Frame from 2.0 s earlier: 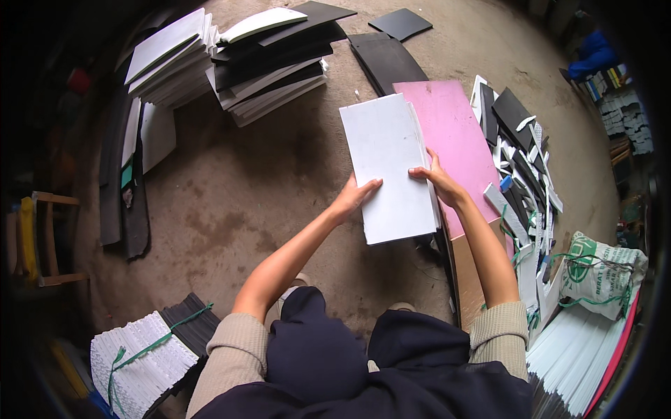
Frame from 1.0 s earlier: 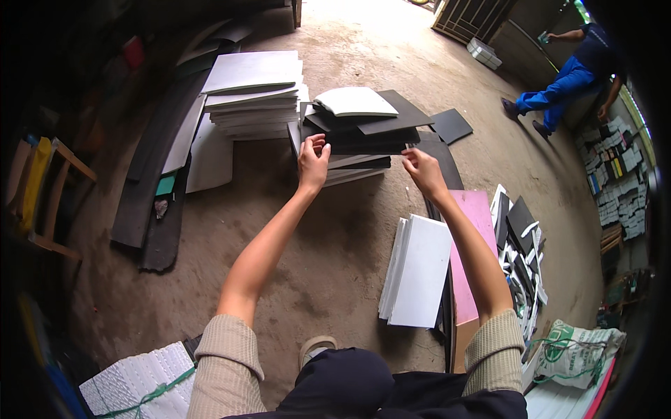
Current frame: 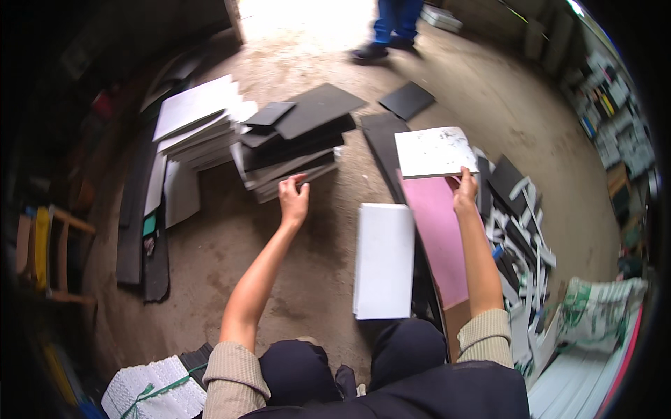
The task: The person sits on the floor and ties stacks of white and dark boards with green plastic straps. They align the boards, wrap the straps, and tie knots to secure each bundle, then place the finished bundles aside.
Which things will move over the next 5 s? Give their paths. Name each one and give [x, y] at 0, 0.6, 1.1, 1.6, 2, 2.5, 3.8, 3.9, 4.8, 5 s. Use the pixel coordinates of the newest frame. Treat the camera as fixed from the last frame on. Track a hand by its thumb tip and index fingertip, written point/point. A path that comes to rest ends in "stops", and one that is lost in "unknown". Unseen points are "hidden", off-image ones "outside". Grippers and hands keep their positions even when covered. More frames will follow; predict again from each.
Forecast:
small stained white board: [434, 152] [484, 210] [484, 210] [484, 210] [484, 210] hidden hidden hidden hidden hidden
notched dark sheet: [317, 109] [317, 109] [318, 107] [393, 142] [460, 180] [508, 244] [519, 252] stops
pair of small dark offcuts: [267, 118] [267, 118] [267, 118] [276, 121] [391, 152] [482, 199] [474, 200] stops
narrow dark gray board: hidden hidden hidden [312, 129] [312, 129] [312, 129] [351, 140] [357, 157] [516, 232] [507, 247]
small white rectangular board: hidden hidden hidden hidden [280, 119] [280, 119] [287, 124] [286, 126] [498, 209] [499, 217]
left hand: [305, 185]/[302, 177] [291, 170]/[281, 163] [261, 166]/[254, 153] [275, 149]/[259, 146] [368, 187]/[354, 175] [454, 223]/[450, 212] [283, 146]/[262, 119] [280, 150]/[257, 121] [466, 233]/[466, 207] [441, 245]/[446, 226]
right hand: [462, 166]/[460, 167] [407, 179]/[402, 177] [317, 124]/[318, 125] [414, 170]/[415, 165] [470, 218]/[473, 212] [503, 259]/[502, 265] [395, 133]/[392, 135] [399, 145]/[396, 148] [510, 237]/[504, 237] [477, 247]/[470, 247]

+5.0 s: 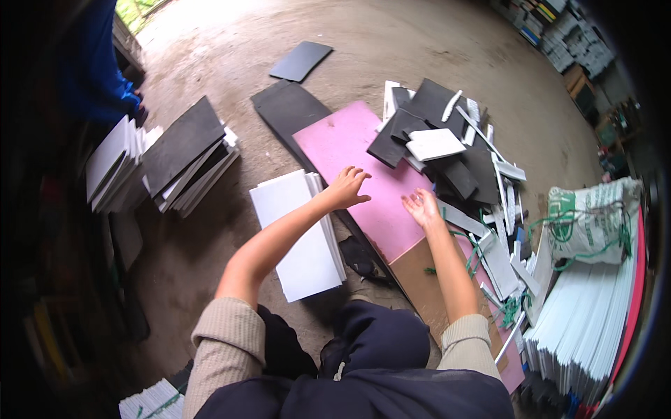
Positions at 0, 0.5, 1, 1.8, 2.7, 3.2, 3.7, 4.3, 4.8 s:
large dusty dark board: [182, 145] [182, 145] [176, 127] [270, 123] [316, 148] [337, 128] stops
thin stack of white boards: hidden hidden [184, 150] [184, 150] [184, 150] [184, 150] [184, 150] [172, 155] [138, 194]
left hand: [368, 197]/[369, 173] [174, 197]/[161, 192] [156, 168]/[160, 162] [182, 185]/[173, 194] [274, 183]/[262, 178] [206, 214]/[201, 208] [177, 213]/[162, 209] [177, 202]/[165, 198] [162, 233]/[151, 231]
right hand: [419, 186]/[414, 188] [251, 138]/[257, 133] [230, 89]/[243, 82] [329, 109]/[328, 108] [341, 165]/[356, 152] [294, 137]/[308, 124] [228, 132]/[240, 116] [210, 127]/[221, 124] [175, 158]/[172, 134]

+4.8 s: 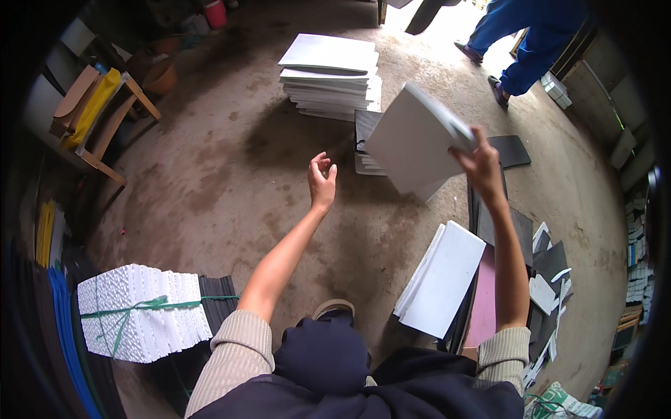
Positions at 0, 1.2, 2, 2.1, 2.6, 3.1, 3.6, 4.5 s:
thin stack of white boards: [417, 141] [418, 199] [415, 197] [417, 196] [426, 190] [462, 212] [461, 265] [452, 279]
left hand: [336, 168]/[326, 154] [396, 178]/[395, 157] [411, 165]/[402, 149] [411, 160]/[403, 148] [414, 181]/[403, 154] [456, 177]/[437, 174] [441, 257]/[433, 233] [436, 281]/[429, 244]
right hand: [452, 151]/[465, 132] [445, 200]/[451, 185] [437, 204]/[447, 175] [432, 202]/[445, 174] [449, 195]/[460, 182] [496, 207]/[506, 203] [478, 268]/[481, 264] [470, 289]/[475, 283]

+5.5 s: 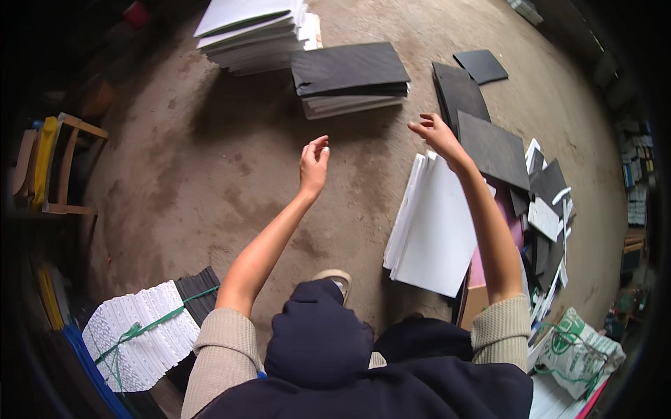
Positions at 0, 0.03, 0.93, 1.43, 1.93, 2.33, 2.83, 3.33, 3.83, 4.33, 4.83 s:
stack of textured dark boards: [348, 67] [348, 67] [368, 82] [374, 111] [498, 131] [495, 145] stops
thick stack of scuffed white boards: [353, 104] [353, 104] [353, 104] [353, 104] [353, 104] [353, 104] [354, 74] [366, 92] [330, 125] [322, 130] [320, 110]
left hand: [331, 149]/[329, 139] [322, 143]/[321, 134] [312, 92]/[284, 64] [344, 118]/[321, 85] [353, 147]/[343, 136] [303, 125]/[291, 123] [321, 116]/[311, 118] [348, 138]/[344, 142] [310, 127]/[307, 121] [315, 139]/[307, 131] [305, 125]/[286, 104]
right hand: [409, 133]/[422, 116] [402, 118]/[411, 111] [402, 80]/[416, 65] [401, 120]/[425, 102] [516, 152]/[513, 164] [434, 98]/[449, 97] [348, 76]/[374, 108] [372, 101]/[386, 117] [333, 143]/[376, 109] [320, 146]/[349, 103] [351, 150]/[384, 99]

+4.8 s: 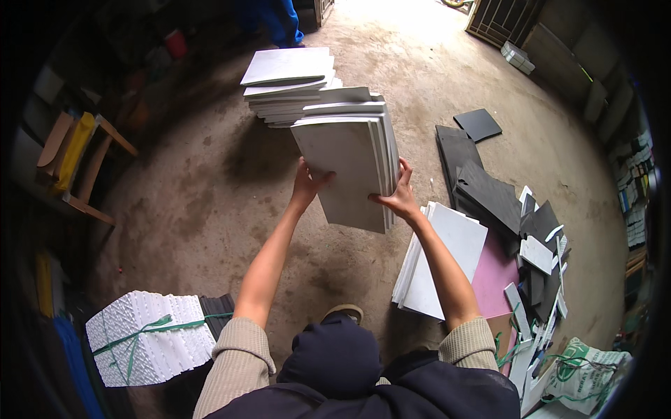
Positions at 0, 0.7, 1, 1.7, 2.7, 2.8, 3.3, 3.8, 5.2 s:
thick stack of scuffed white boards: [347, 164] [356, 166] [370, 178] [371, 172] [477, 230] [471, 256] [458, 264] stops
left hand: [333, 176]/[317, 157] [335, 182]/[321, 154] [339, 202]/[324, 155] [352, 190]/[343, 146] [462, 194]/[415, 169] [456, 234]/[422, 209] [446, 254]/[411, 226] [442, 256]/[418, 227] [441, 361]/[445, 339]
right hand: [370, 199]/[397, 159] [371, 197]/[394, 159] [387, 213]/[405, 170] [393, 209]/[421, 163] [492, 211]/[501, 193] [479, 232]/[487, 221] [468, 255]/[476, 246] [471, 267]/[479, 261] [509, 370]/[513, 360]

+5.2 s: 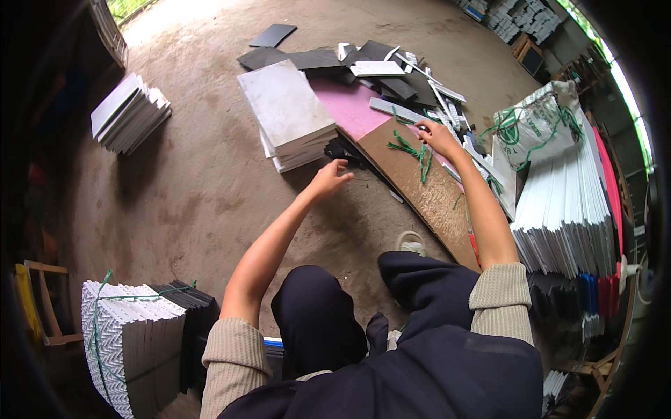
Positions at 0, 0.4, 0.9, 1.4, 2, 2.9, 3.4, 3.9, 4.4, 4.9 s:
green plastic strap: [425, 160] [425, 160] [426, 151] [395, 167] [315, 302] [325, 270] [346, 277] [341, 273] [343, 282] [349, 273]
left hand: [351, 176]/[341, 161] [388, 194]/[385, 181] [405, 168]/[407, 168] [357, 129]/[360, 134] [278, 225]/[278, 225] [314, 180]/[329, 177] [357, 205]/[349, 196] [349, 193]/[354, 192] [342, 187]/[335, 193] [350, 192]/[350, 194]
right hand: [419, 137]/[416, 129] [455, 204]/[453, 200] [411, 174]/[412, 172] [410, 180]/[411, 178] [310, 215]/[301, 205] [372, 165]/[370, 168] [358, 206]/[358, 202] [361, 196]/[344, 181] [352, 196]/[336, 179] [367, 193]/[367, 184]

